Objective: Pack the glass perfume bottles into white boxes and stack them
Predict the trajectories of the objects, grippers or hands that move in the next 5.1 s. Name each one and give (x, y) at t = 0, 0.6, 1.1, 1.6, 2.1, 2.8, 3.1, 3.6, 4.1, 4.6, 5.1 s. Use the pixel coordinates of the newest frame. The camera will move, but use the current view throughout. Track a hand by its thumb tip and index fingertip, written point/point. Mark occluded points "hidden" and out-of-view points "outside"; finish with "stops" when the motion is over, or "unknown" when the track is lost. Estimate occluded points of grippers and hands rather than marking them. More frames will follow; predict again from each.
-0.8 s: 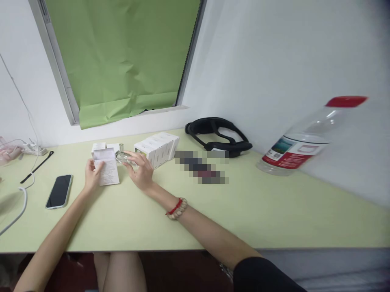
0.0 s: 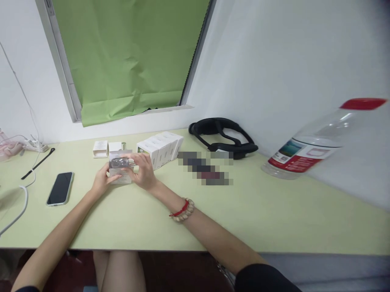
left hand: (121, 175)/(117, 167) (123, 175)/(117, 169) (120, 173)/(111, 159) (115, 170)/(111, 156) (114, 169)/(109, 156) (114, 169)/(115, 160) (113, 169)/(117, 162) (113, 169)/(117, 163) (114, 169)/(116, 162) (112, 169)/(116, 164) (114, 169)/(114, 167)
right hand: (119, 167)/(119, 157) (120, 166)/(116, 166) (124, 165)/(120, 164) (130, 160)/(123, 157) (132, 160)/(126, 157) (126, 167)/(118, 161) (132, 157)/(135, 146) (127, 161)/(123, 157) (128, 158)/(124, 158) (129, 162)/(120, 161) (128, 163)/(120, 162)

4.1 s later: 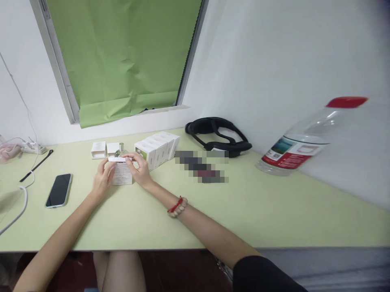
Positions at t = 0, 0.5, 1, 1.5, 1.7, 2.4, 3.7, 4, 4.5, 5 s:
left hand: (112, 170)/(115, 163) (111, 170)/(115, 165) (112, 170)/(112, 168) (119, 173)/(117, 166) (119, 173)/(117, 165) (112, 166)/(117, 161) (98, 166)/(105, 170) (98, 166)/(104, 171) (97, 167)/(101, 166) (100, 167)/(103, 168)
right hand: (126, 158)/(122, 159) (127, 163)/(119, 162) (126, 164)/(119, 162) (125, 165)/(118, 165) (124, 166)/(118, 166) (122, 173)/(118, 168) (114, 182)/(113, 156) (113, 181)/(115, 155) (117, 170)/(120, 157) (122, 168)/(118, 160)

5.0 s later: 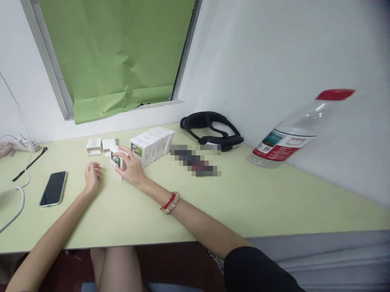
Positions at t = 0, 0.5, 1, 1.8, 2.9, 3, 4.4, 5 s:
white perfume box with green picture: (118, 161) (128, 157) (133, 157) stops
white cardboard insert: (108, 144) (108, 144) (108, 144) (108, 144) (108, 144) (108, 144) (100, 155) (93, 152)
left hand: (95, 165)/(98, 165) (95, 165)/(98, 165) (96, 165)/(99, 166) (104, 172)/(108, 166) (110, 162)/(113, 158) (110, 162)/(112, 158) (105, 167)/(105, 165) (101, 157)/(89, 145)
right hand: (117, 165)/(112, 157) (128, 158)/(121, 158) (128, 153)/(123, 155) (106, 182)/(103, 171) (107, 183)/(109, 165) (107, 183)/(109, 165) (111, 180)/(109, 168) (111, 179)/(109, 163)

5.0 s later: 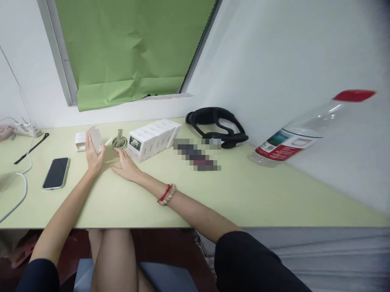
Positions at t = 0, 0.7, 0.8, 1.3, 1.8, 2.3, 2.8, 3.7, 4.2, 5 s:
white cardboard insert: (96, 140) (101, 147) (103, 148) (108, 151) (110, 151) (110, 153) (110, 153) (115, 158) (115, 154) (118, 156)
white perfume box with green picture: (80, 141) (80, 141) (80, 141) (80, 141) (80, 141) (80, 141) (80, 141) (80, 141) (80, 142) (92, 151)
left hand: (104, 145)/(92, 132) (82, 144)/(88, 152) (84, 143)/(89, 153) (93, 140)/(96, 143) unknown
right hand: (112, 167)/(111, 152) (114, 163)/(111, 146) (114, 160)/(114, 143) (113, 159)/(110, 145) (115, 155)/(110, 147) (116, 154)/(108, 148) (116, 154)/(109, 148) (110, 156)/(111, 148) (109, 165)/(119, 143) (111, 162)/(123, 138)

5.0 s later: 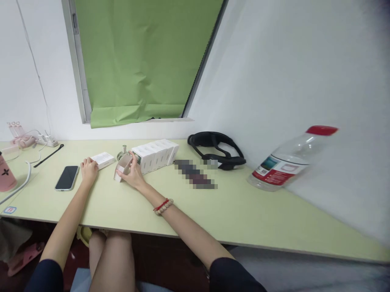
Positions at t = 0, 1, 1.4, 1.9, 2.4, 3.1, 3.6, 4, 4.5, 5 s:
white cardboard insert: (123, 166) (129, 162) (138, 157) (139, 157) (141, 156) (142, 156) (140, 157) (146, 157) stops
white perfume box with green picture: (101, 161) (113, 159) (119, 158) (122, 162) (125, 164) (122, 160) (123, 167) (126, 169) stops
right hand: (116, 171)/(129, 152) (122, 164)/(133, 147) (139, 155)/(152, 142) (143, 153)/(157, 146) (139, 155)/(156, 148) (142, 159)/(156, 151) (143, 155)/(154, 146) (143, 154)/(156, 145) (145, 153)/(158, 146) (142, 156)/(157, 144)

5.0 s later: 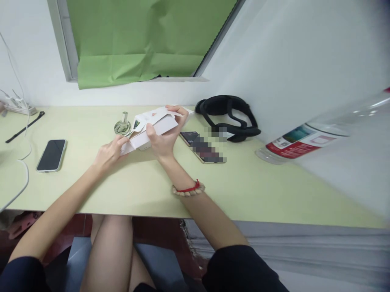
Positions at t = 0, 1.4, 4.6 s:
white perfume box with green picture: (127, 146) (119, 145) (91, 134)
round glass perfume bottle: (122, 127) (122, 127) (114, 136)
left hand: (129, 151)/(127, 140) (112, 135)/(111, 131) (76, 128)/(80, 132)
right hand: (146, 126)/(168, 108) (119, 143)/(123, 131) (112, 136)/(112, 121)

